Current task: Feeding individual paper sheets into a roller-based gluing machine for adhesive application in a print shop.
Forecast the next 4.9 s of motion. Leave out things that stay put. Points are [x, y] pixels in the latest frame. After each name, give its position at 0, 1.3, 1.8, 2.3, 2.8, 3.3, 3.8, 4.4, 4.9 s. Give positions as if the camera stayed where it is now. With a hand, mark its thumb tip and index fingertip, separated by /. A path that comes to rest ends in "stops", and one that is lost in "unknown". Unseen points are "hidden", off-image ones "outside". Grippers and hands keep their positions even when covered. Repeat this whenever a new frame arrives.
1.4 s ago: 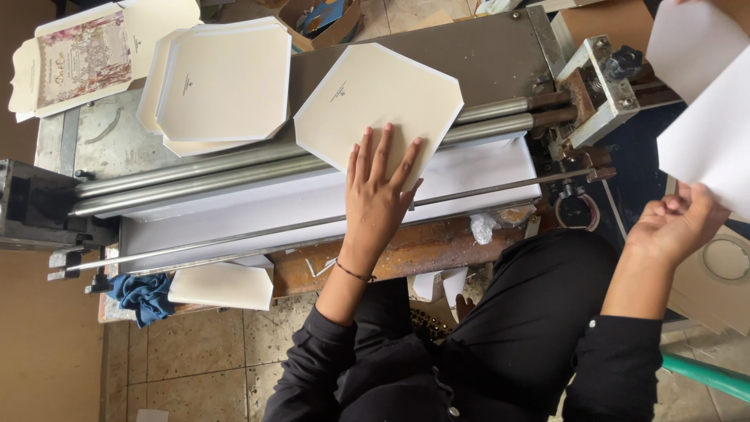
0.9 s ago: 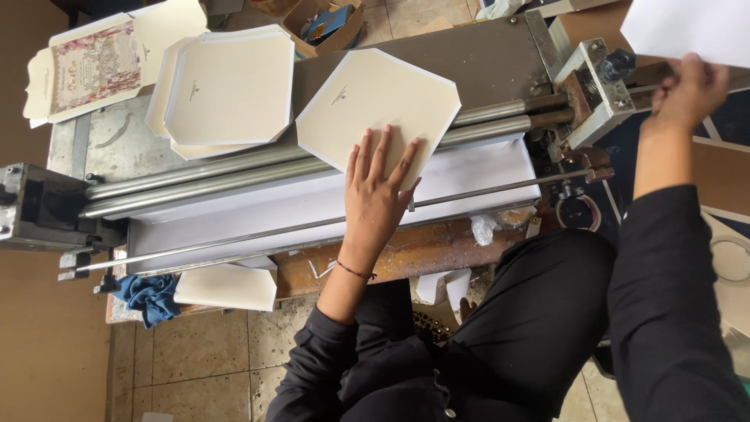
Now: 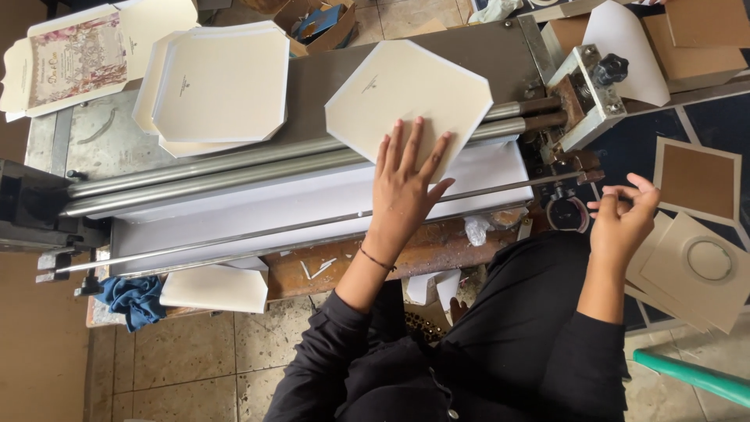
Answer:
cream octagonal paper sheet with white back: [408, 109] [392, 99] [410, 174] [440, 188] [643, 162] [685, 195] [679, 221] stops
cream octagonal paper sheet with white back: [220, 84] [220, 84] [227, 87] [225, 80] [375, 121] [412, 111] [399, 114] [383, 117] [380, 117]
left hand: [453, 181]/[448, 134] [346, 112]/[329, 82] [291, 131]/[263, 98] [242, 103]/[241, 67] [370, 180]/[410, 143] [416, 164]/[445, 127] [417, 168]/[433, 126] [425, 181]/[419, 128] [424, 181]/[415, 129]
right hand: [614, 191]/[628, 177] [592, 189]/[593, 177] [442, 212]/[437, 203] [536, 214]/[522, 218] [627, 209]/[645, 203] [644, 217]/[650, 209] [659, 227]/[655, 216] stops

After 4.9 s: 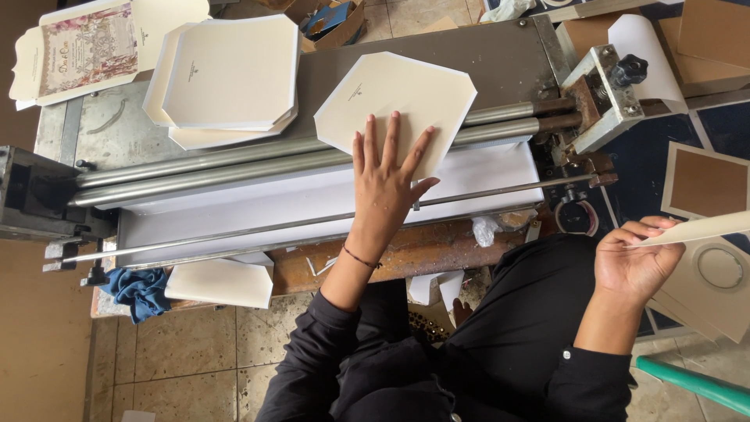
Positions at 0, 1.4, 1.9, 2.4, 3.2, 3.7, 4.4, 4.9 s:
cream octagonal paper sheet with white back: [697, 230] [693, 230] [693, 228] [688, 227] [693, 221] [703, 33] [629, 34] [629, 34]
cream octagonal paper sheet with white back: [396, 115] [393, 115] [393, 115] [396, 115] [399, 113] [410, 109] [413, 111] [420, 96]
left hand: [437, 181]/[432, 128] [436, 184]/[429, 129] [437, 185]/[428, 129] [439, 187]/[431, 131] [440, 189]/[435, 131] [445, 192]/[440, 133] [453, 197]/[448, 134] [444, 154]/[438, 98]
right hand: [673, 235]/[675, 226] [667, 234]/[675, 227] [663, 233]/[675, 228] [662, 231]/[673, 228] [680, 220]/[682, 220] [729, 77]/[732, 76] [701, 136]/[725, 124] [604, 200]/[626, 184]

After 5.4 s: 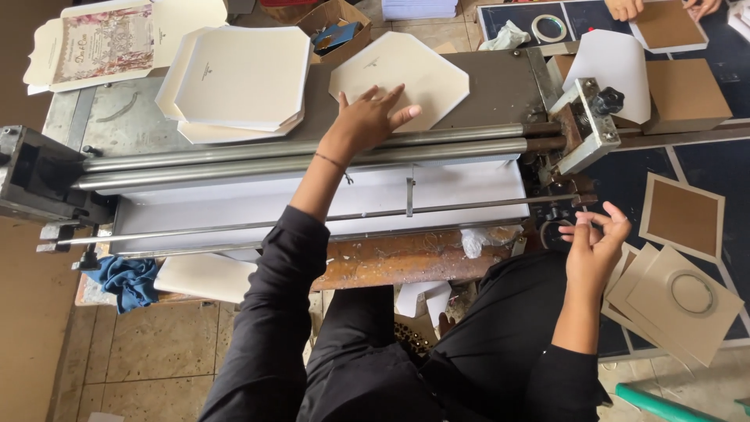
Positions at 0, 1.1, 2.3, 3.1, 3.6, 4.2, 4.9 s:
cream octagonal paper sheet with white back: [398, 82] [419, 217] [741, 117] [693, 96] stops
cream octagonal paper sheet with white back: [241, 77] [248, 78] [415, 117] [414, 117] [415, 122] stops
left hand: [417, 113]/[403, 87] [274, 100]/[263, 72] [409, 168]/[440, 138] [411, 169]/[438, 137] [412, 176]/[437, 145] [435, 188]/[433, 147] [449, 204]/[434, 146]
right hand: [587, 219]/[605, 205] [474, 251]/[468, 252] outside [626, 217]/[653, 204] [571, 226]/[596, 203] [572, 225]/[591, 204] [571, 225]/[589, 205]

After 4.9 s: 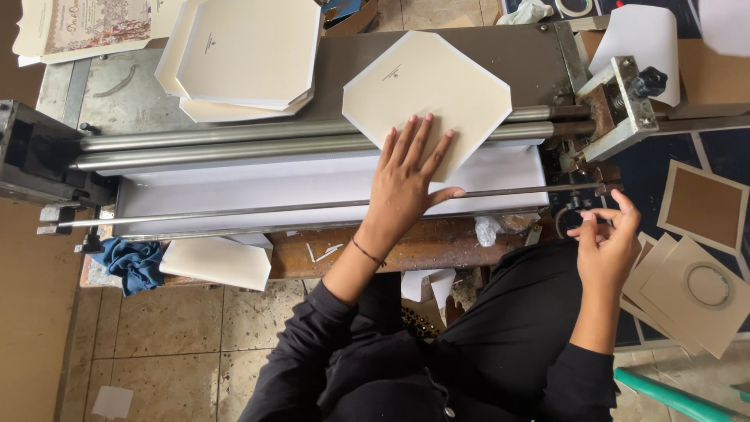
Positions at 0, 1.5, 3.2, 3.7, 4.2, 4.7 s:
cream octagonal paper sheet with white back: [427, 103] [429, 185] outside outside stops
cream octagonal paper sheet with white back: [248, 50] [258, 48] [428, 108] [429, 105] [428, 109] [421, 109]
left hand: [466, 191]/[453, 129] [319, 101]/[295, 56] [415, 174]/[458, 140] [420, 170]/[460, 135] [419, 176]/[460, 138] [413, 171]/[442, 132]
right hand: [592, 214]/[613, 194] [473, 207]/[469, 207] outside [688, 185]/[709, 176] [612, 212]/[638, 195] [602, 211]/[622, 193]

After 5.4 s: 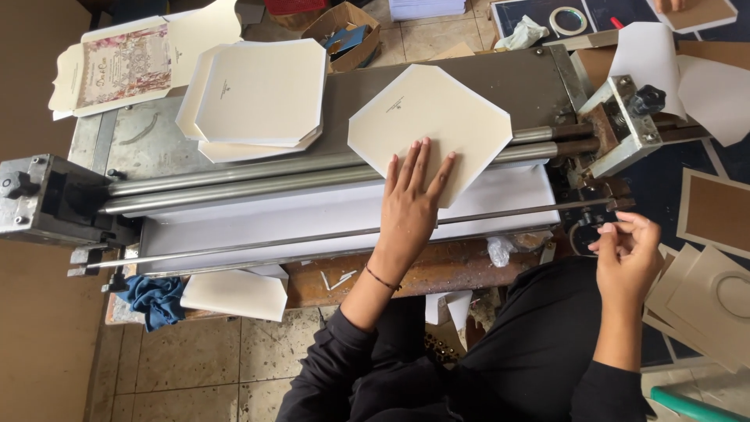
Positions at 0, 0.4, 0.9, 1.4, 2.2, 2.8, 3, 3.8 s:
cream octagonal paper sheet with white back: [430, 134] [416, 137] [413, 135] [408, 137] [403, 138] stops
left hand: [421, 189]/[451, 153] [412, 195]/[440, 155] [406, 194]/[437, 154] [405, 193]/[433, 154] [398, 199]/[427, 155] [407, 201]/[427, 155] [409, 202]/[426, 155] [418, 203]/[426, 155]
right hand: [611, 227]/[621, 218] [616, 227]/[602, 222] [616, 230]/[587, 246] [613, 231]/[582, 249] stops

